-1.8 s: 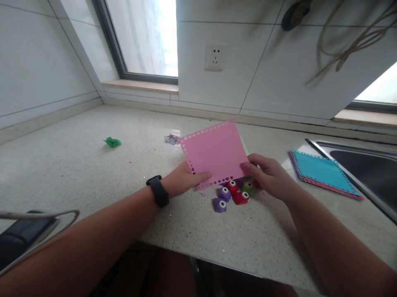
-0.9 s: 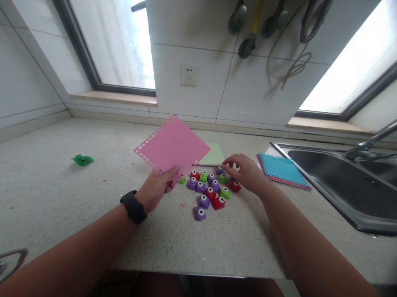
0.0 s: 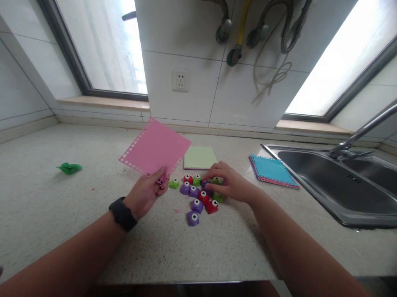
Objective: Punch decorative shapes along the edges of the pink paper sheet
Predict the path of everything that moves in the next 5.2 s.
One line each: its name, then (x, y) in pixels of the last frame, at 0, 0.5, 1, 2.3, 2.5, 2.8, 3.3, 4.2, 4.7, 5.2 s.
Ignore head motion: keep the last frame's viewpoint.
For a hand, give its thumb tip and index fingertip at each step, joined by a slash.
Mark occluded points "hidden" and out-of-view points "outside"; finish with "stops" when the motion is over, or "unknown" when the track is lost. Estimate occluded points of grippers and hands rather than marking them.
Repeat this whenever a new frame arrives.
pink paper sheet: (155, 150) (156, 150) (160, 150) (165, 152) (168, 153) (169, 155) (163, 155) (161, 158) (166, 158) (170, 159)
purple craft punch: (194, 191) (194, 191) (194, 191) (198, 186) (199, 179) (218, 158) (224, 158) (216, 168) (214, 171) (211, 171)
left hand: (167, 168)/(164, 178) (167, 168)/(164, 179) (169, 169)/(165, 181) (173, 172)/(167, 180) (174, 174)/(168, 182) stops
right hand: (206, 187)/(203, 183) (190, 200)/(183, 190) (193, 190)/(193, 184) (201, 192)/(194, 187) (201, 186)/(196, 177) (216, 163)/(215, 153) (220, 164)/(226, 152) (212, 179)/(218, 165) (209, 182)/(208, 167) (209, 171)/(206, 175)

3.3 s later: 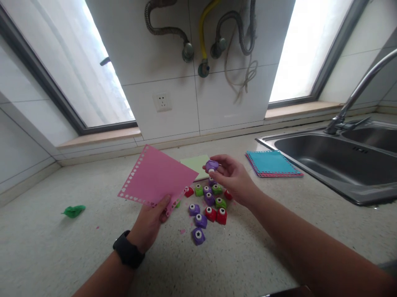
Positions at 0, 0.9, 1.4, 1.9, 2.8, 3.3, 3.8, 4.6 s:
pink paper sheet: (156, 177) (155, 181) (159, 180) (164, 179) stops
purple craft punch: (212, 167) (206, 180) (204, 183) (202, 183) (195, 184) (193, 186) stops
right hand: (209, 174)/(213, 161) (204, 192)/(207, 176) (202, 195)/(198, 180) (200, 184)/(200, 188) (194, 180)/(198, 188) (192, 183)/(196, 191) stops

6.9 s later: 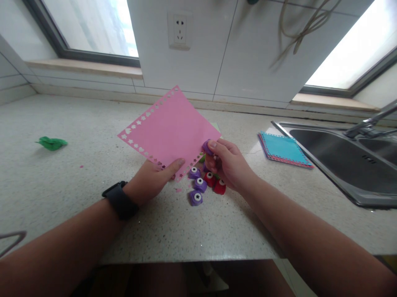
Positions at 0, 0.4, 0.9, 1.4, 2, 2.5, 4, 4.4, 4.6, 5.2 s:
purple craft punch: (208, 148) (208, 147) (208, 147) (208, 147) (209, 149) (211, 146) (231, 172) stops
left hand: (187, 159)/(189, 159) (186, 159)/(188, 161) (186, 159)/(188, 161) (186, 159)/(188, 157) (187, 160)/(189, 159) (184, 158)/(183, 166) (178, 155)/(182, 163) (176, 155)/(180, 164) stops
right hand: (207, 141)/(207, 153) (208, 141)/(206, 152) (207, 141)/(207, 153) (207, 141)/(207, 152) (207, 142)/(209, 154) (213, 137)/(210, 148) (224, 164)/(232, 171) (225, 167)/(226, 169) (229, 152)/(228, 155) (215, 160)/(212, 155)

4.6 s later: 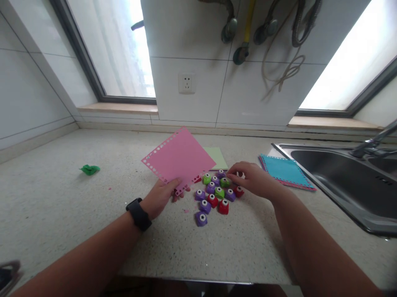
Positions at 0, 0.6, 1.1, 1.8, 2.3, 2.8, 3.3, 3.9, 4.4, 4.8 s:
pink paper sheet: (179, 160) (180, 160) (188, 165) (192, 160) (210, 175) (213, 197) (201, 188) (209, 157) (209, 177) (210, 177)
purple craft punch: (215, 181) (215, 181) (231, 160) (235, 171) (246, 172) (245, 178) (275, 180) (272, 148) (256, 167) (261, 170)
left hand: (183, 178)/(185, 186) (184, 180)/(185, 187) (191, 185)/(187, 194) (204, 180)/(202, 187) (187, 166)/(191, 167) (211, 196)/(205, 188) (200, 193)/(198, 181) (205, 158)/(201, 154) (202, 170)/(203, 168) (198, 171)/(202, 168)
right hand: (229, 177)/(228, 179) (217, 184)/(215, 178) (232, 159)/(235, 159) (225, 169)/(222, 175) (235, 174)/(232, 178) (244, 181)/(234, 175) (272, 198)/(265, 171) (273, 153)/(267, 150) (255, 174)/(250, 165) (255, 180)/(254, 166)

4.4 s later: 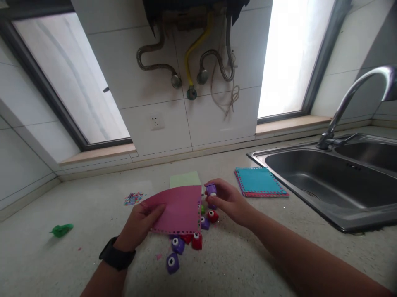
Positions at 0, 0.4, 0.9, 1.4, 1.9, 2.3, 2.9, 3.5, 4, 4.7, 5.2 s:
pink paper sheet: (176, 210) (177, 209) (178, 211) (178, 216) (178, 221) (180, 221) (180, 219) stops
purple craft punch: (211, 191) (213, 194) (212, 197) (210, 200) (209, 200) (208, 201) (206, 201) stops
left hand: (165, 206)/(170, 201) (162, 207)/(168, 202) (164, 209)/(170, 204) (169, 213)/(169, 220) (171, 211)/(171, 218) (175, 213)/(171, 218) (175, 211)/(173, 215) stops
right hand: (209, 199)/(207, 189) (208, 206)/(207, 191) (206, 210)/(206, 194) (207, 203)/(207, 205) (206, 196)/(213, 207) (204, 197)/(211, 207) (202, 199)/(207, 208) stops

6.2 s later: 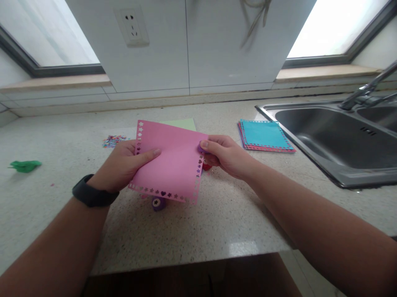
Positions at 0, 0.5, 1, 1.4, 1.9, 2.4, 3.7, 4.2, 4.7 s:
purple craft punch: (203, 148) (202, 147) (202, 147) (203, 147) (203, 147) (213, 137) (208, 187) (203, 184) (203, 183)
left hand: (161, 153)/(159, 158) (161, 153)/(161, 156) (161, 153)/(160, 156) (161, 152)/(160, 156) (161, 153)/(161, 157) (161, 150)/(162, 154) (154, 146)/(159, 145) stops
right hand: (199, 143)/(203, 154) (199, 143)/(204, 155) (199, 143)/(204, 155) (199, 143)/(204, 155) (199, 143)/(203, 155) (211, 128)/(212, 144) (205, 183)/(216, 185) (199, 179)/(210, 181) (202, 162)/(207, 167)

